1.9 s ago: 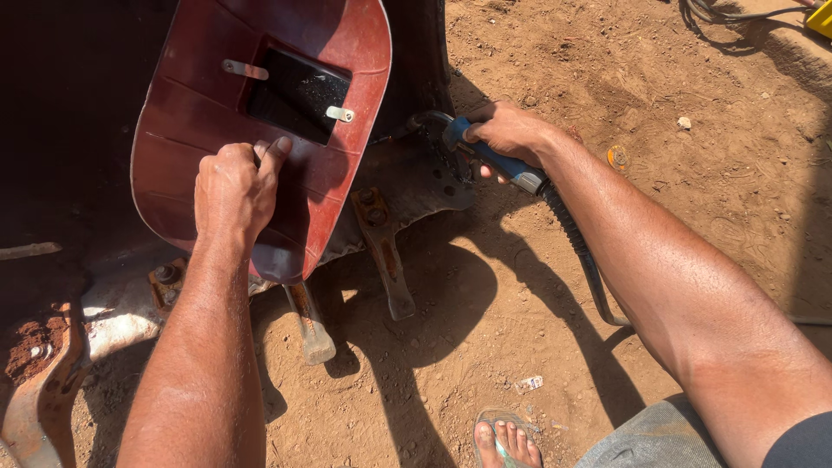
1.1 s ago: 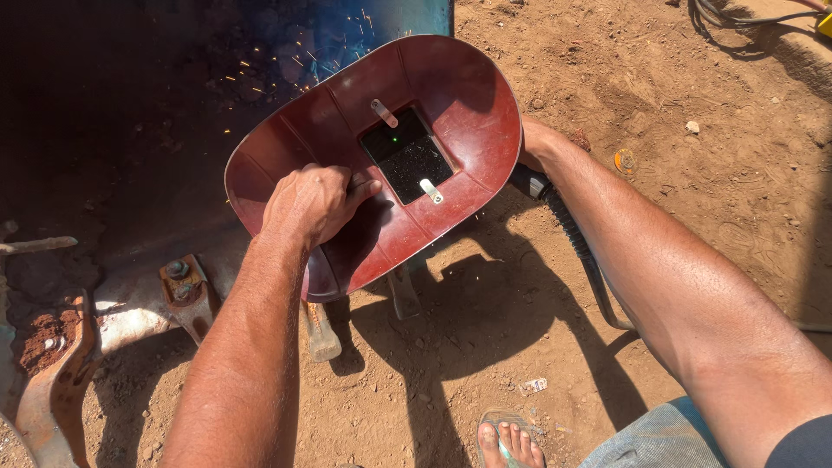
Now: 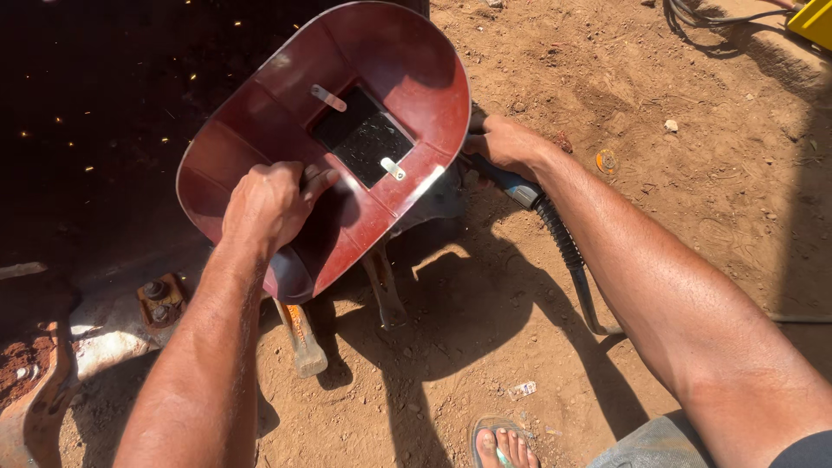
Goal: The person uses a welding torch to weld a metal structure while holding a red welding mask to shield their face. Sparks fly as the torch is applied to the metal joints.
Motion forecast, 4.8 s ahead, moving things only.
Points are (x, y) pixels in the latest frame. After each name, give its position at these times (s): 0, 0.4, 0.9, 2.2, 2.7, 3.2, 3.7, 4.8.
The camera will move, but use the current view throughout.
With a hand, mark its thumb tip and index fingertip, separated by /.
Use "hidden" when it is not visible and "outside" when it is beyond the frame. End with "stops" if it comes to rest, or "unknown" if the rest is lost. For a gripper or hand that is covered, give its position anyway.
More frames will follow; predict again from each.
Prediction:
red welding mask: (326, 147) (174, 65) (197, 157) (360, 185) (356, 186) (354, 183) (329, 172) (330, 174)
blue-handled welding torch: (502, 178) (499, 181) (474, 198) (488, 228) (486, 228) (485, 227) (473, 213) (475, 213)
left hand: (338, 174)/(311, 191) (221, 113)/(214, 139) (232, 177)/(231, 220) (350, 189)/(332, 217) (349, 190)/(328, 219) (347, 189)/(326, 222) (322, 178)/(308, 207) (322, 180)/(306, 213)
right hand: (466, 146)/(460, 148) (474, 155)/(476, 173) (462, 154)/(457, 197) (446, 181)/(449, 207) (448, 175)/(448, 205) (447, 173)/(450, 205) stops

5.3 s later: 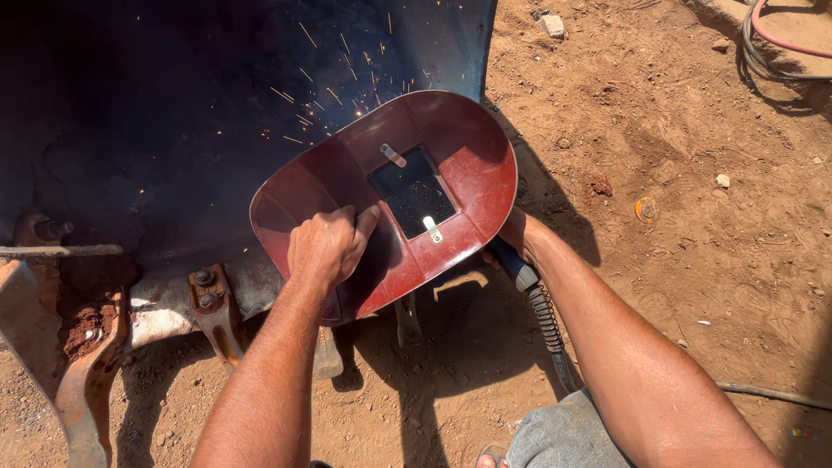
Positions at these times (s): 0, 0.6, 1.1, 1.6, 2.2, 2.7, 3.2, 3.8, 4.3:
red welding mask: (385, 205) (385, 205) (384, 206) (383, 206) (273, 144) (257, 149) (283, 156) (342, 176) (392, 198)
blue-handled welding torch: (507, 257) (506, 258) (505, 260) (504, 262) (504, 215) (523, 210) (501, 222) (502, 226) (527, 246)
left hand: (375, 211)/(352, 236) (376, 210)/(353, 238) (376, 211)/(353, 236) (375, 211)/(352, 236) (278, 172)/(289, 211) (268, 174)/(286, 215) (286, 174)/(295, 213) (338, 189)/(328, 215) (384, 204)/(363, 228)
right hand: (472, 204)/(471, 233) (461, 211)/(460, 236) (457, 215)/(456, 235) (458, 214)/(460, 236) (494, 166)/(488, 203) (502, 184)/(503, 176) (483, 197)/(474, 194) (480, 197)/(475, 194) (482, 199)/(480, 203)

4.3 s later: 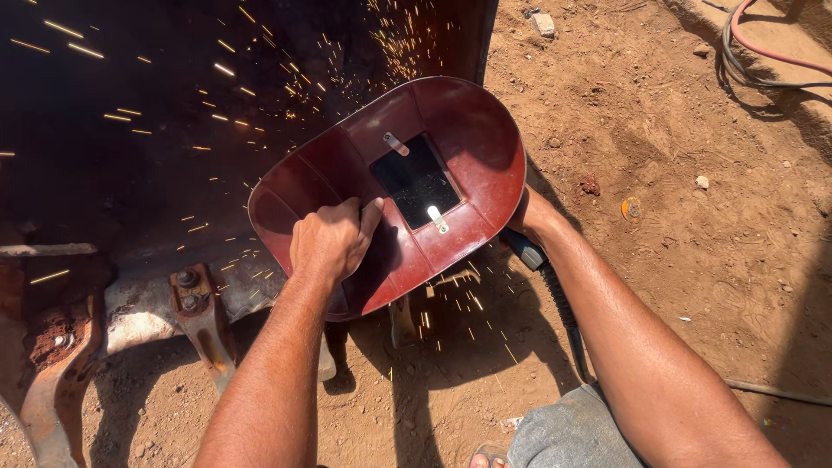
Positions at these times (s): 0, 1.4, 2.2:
red welding mask: (387, 195) (242, 142) (274, 139)
blue-handled welding torch: (520, 244) (536, 195) (522, 200)
left hand: (379, 202)/(356, 225) (250, 170)/(266, 219) (277, 165)/(283, 213)
right hand: (476, 197)/(473, 201) (519, 168)/(513, 162) (501, 173)/(502, 169)

